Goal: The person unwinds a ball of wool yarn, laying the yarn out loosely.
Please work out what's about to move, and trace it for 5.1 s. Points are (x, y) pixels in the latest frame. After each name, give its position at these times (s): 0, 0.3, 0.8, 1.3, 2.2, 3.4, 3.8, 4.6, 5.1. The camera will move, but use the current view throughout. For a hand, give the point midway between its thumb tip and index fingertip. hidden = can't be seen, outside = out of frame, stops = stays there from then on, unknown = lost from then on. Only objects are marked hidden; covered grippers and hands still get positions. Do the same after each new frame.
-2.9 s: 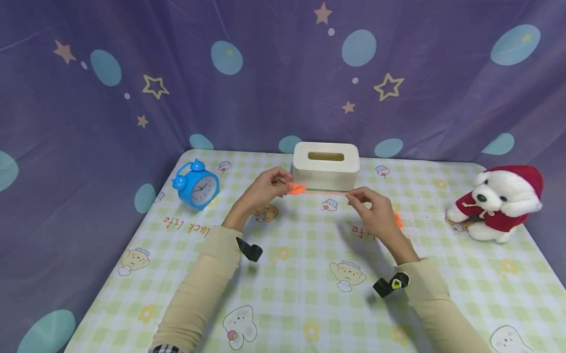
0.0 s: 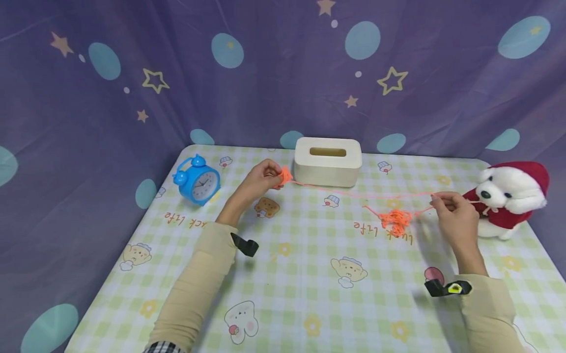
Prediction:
right hand: (427, 196) (417, 201) (410, 198) (373, 187) (314, 196) (332, 188) (351, 181) (387, 178) (406, 178)

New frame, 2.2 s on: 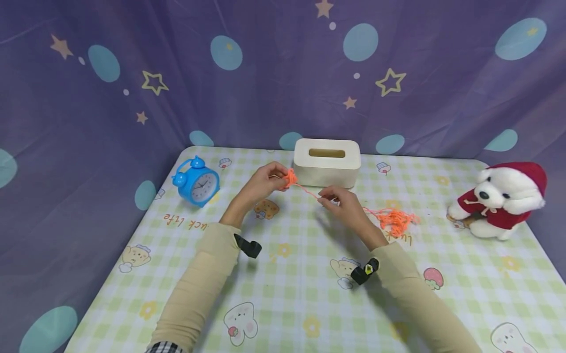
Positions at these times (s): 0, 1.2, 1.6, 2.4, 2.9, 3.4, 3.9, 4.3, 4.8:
right hand: (313, 197) (331, 189) (350, 182) (386, 179) (405, 179) (417, 180) (433, 178) (441, 177) (429, 186)

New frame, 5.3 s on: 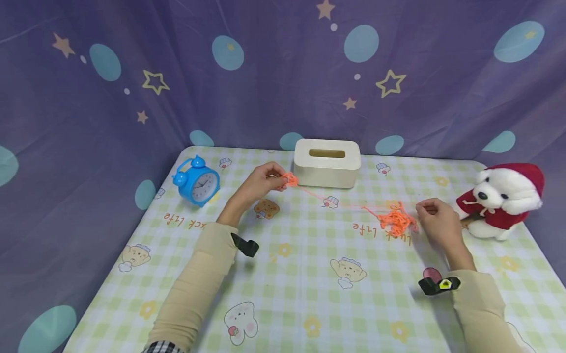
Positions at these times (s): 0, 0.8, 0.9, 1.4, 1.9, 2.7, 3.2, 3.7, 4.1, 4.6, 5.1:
right hand: (412, 205) (330, 192) (320, 194) (303, 204) (328, 187) (367, 177) (400, 175) (412, 178) (412, 179) (413, 180) (417, 181)

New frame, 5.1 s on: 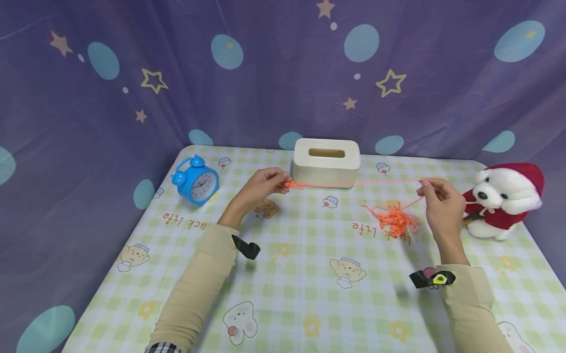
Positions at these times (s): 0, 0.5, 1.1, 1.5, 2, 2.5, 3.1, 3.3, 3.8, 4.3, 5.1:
orange wool yarn: (294, 184) (394, 219) (394, 220) (394, 220) (394, 219) (395, 220) (394, 219) (390, 220) (396, 220) (406, 219) (395, 220)
left hand: (284, 178) (284, 179) (283, 179) (282, 178) (271, 170) (261, 165) (264, 164) (264, 164) (265, 164) (261, 163) (260, 164)
right hand: (417, 181) (423, 181) (425, 181) (424, 180) (434, 181) (432, 193) (413, 203) (388, 196) (326, 205) (349, 196) (405, 196)

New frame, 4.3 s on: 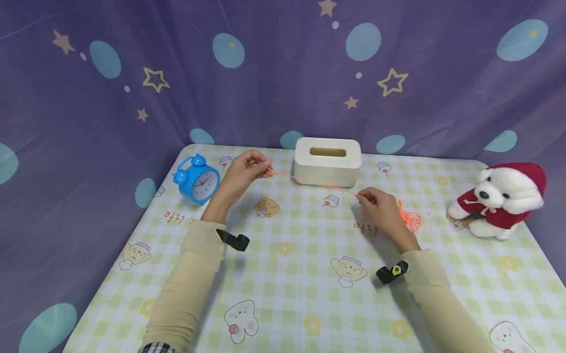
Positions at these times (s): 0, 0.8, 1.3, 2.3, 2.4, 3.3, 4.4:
right hand: (351, 196) (406, 195) (419, 201) (411, 205) (409, 200) (316, 204) (352, 191)

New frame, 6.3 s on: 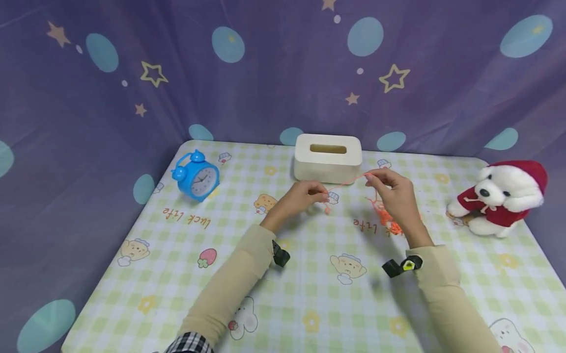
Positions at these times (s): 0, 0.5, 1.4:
orange wool yarn: (389, 219) (389, 218) (409, 216)
left hand: (321, 197) (290, 187) (268, 194)
right hand: (359, 175) (367, 182) (351, 195)

